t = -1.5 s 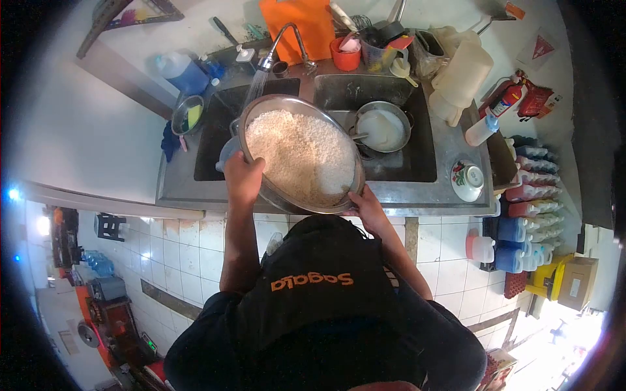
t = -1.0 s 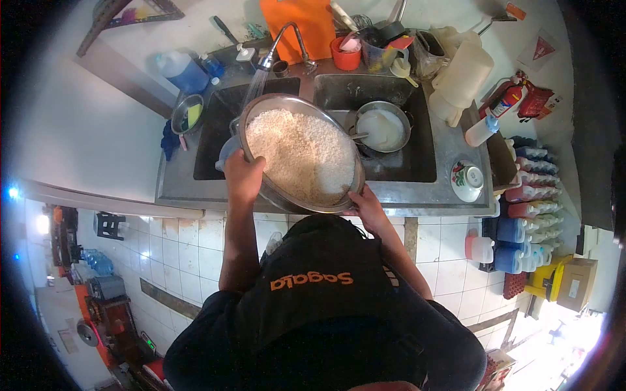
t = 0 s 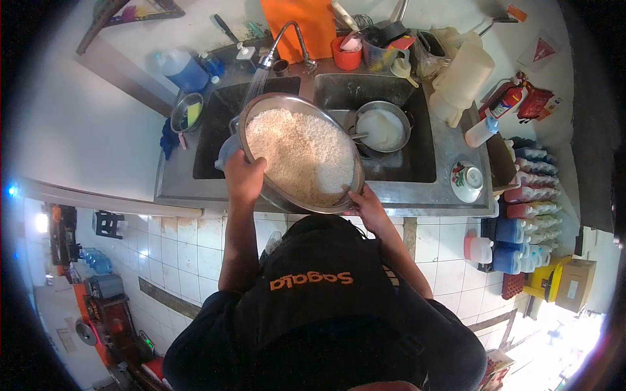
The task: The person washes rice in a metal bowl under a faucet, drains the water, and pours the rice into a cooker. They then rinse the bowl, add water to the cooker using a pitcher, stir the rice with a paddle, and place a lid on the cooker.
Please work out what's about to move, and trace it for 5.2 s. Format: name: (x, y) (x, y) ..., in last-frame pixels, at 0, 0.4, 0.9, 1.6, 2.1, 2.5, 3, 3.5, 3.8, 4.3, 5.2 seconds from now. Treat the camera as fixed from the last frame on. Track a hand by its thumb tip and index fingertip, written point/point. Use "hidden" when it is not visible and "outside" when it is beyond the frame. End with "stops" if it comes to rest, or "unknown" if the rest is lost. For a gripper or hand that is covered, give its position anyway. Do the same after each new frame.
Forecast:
large metal bowl: (301, 153) (298, 155) (296, 157) (296, 159) (296, 161) (294, 164) (293, 166) (288, 178) (283, 187) (282, 193) (163, 341)
left hand: (260, 159)/(255, 155) (259, 168)/(255, 166) (261, 175)/(257, 173) (262, 178)/(257, 178) (260, 176)/(258, 178) (259, 178)/(255, 181) (255, 179)/(253, 182) (244, 207)/(242, 208) (246, 229)/(247, 227) (235, 206)/(235, 199) (172, 364)/(171, 360)
right hand: (350, 192)/(352, 182) (350, 190)/(349, 179) (352, 189)/(351, 177) (351, 190)/(350, 180) (353, 194)/(353, 184) (352, 196)/(351, 187) (351, 198)/(351, 188) (350, 191)/(352, 181) (338, 186)/(339, 177) (338, 189)/(338, 176) (153, 312)/(152, 310)

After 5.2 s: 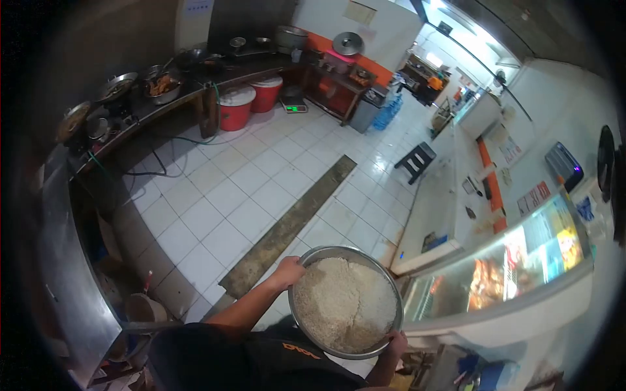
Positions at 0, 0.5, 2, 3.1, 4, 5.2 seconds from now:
large metal bowl: (345, 302) (305, 160) (295, 57) (287, 25) (290, 23) (297, 15)
left hand: (303, 271)/(306, 269) (264, 159)/(265, 156) (273, 56)/(273, 58) (272, 20)/(270, 21) (291, 16)/(290, 16) (293, 17)/(293, 17)
right hand: (389, 334)/(390, 329) (350, 173)/(350, 169) (315, 55)/(313, 56) (300, 30)/(299, 30) (284, 33)/(283, 32) (298, 19)/(297, 18)

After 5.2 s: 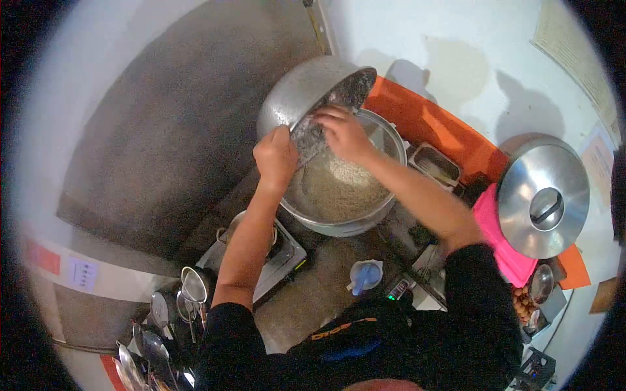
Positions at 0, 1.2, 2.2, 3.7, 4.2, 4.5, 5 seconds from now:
large metal bowl: (313, 108) (311, 91) (272, 132) outside outside outside outside
left hand: (289, 137)/(286, 141) (283, 131)/(279, 138) (257, 178)/(254, 171) outside outside outside unknown
right hand: (328, 127)/(322, 120) (327, 160)/(323, 165) (294, 18)/(279, 29) (352, 193)/(334, 182) (320, 377)/(326, 378) (347, 372)/(352, 373) outside

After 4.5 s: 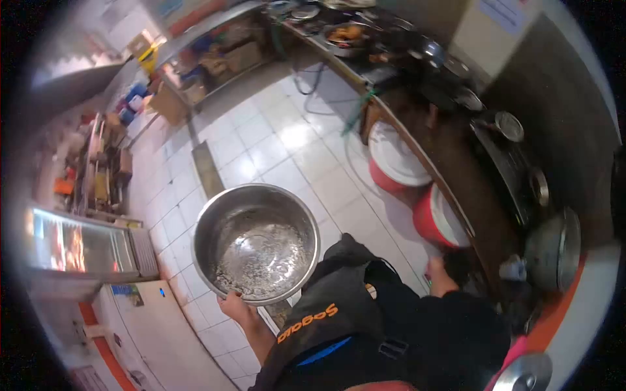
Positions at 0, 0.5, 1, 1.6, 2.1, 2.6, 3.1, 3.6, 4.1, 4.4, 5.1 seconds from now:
large metal bowl: (256, 244) (173, 198) (128, 214) (98, 175) (82, 187) (90, 216) (88, 216) (89, 216) (85, 211) stops
translucent plastic pitcher: hidden hidden (86, 190) (86, 190) (86, 190) (86, 190) (86, 190) (86, 190) (94, 193) (98, 194) (95, 186)
left hand: (232, 289)/(221, 281) (159, 238)/(154, 235) (127, 241)/(127, 243) (97, 194)/(96, 196) (83, 200)/(82, 205) (90, 217)/(91, 221) (83, 207)/(86, 211) (83, 206)/(86, 211) (83, 207)/(84, 211) (83, 208)/(84, 213) (85, 212)/(86, 217)
right hand: (427, 258)/(427, 263) (317, 175)/(318, 176) (179, 141)/(181, 142) (181, 145)/(182, 145) (107, 137)/(107, 138) (80, 159)/(82, 159) (76, 185)/(75, 186) (75, 185)/(76, 183) (87, 200)/(88, 201) (93, 201)/(95, 201) (90, 182)/(92, 182)

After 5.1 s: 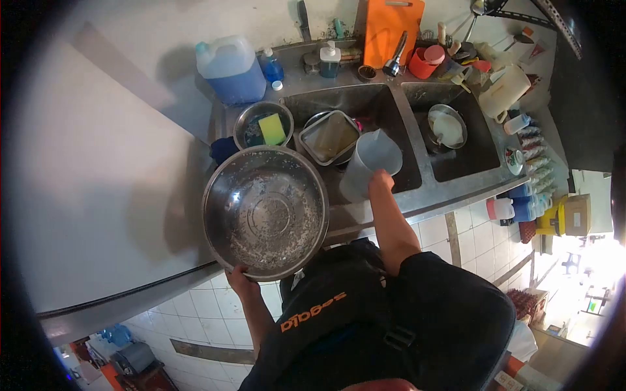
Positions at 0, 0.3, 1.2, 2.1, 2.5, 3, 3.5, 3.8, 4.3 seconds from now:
large metal bowl: (266, 213) (266, 213) (281, 217) (271, 218) (269, 216) stops
translucent plastic pitcher: (372, 164) (374, 160) (408, 146) (370, 185) (361, 193) (355, 190) (351, 178) (349, 176) (345, 155)
left hand: (242, 266)/(233, 260) (242, 267)/(231, 258) (244, 257)/(238, 248) (210, 240)/(226, 237) (203, 231)/(220, 230) stops
right hand: (379, 170)/(378, 176) (393, 166)/(392, 169) (454, 153)/(447, 135) (392, 180)/(386, 154) (367, 191)/(362, 161) (343, 193)/(332, 169) (326, 186)/(314, 163) (309, 192)/(303, 167) (277, 208)/(279, 193)

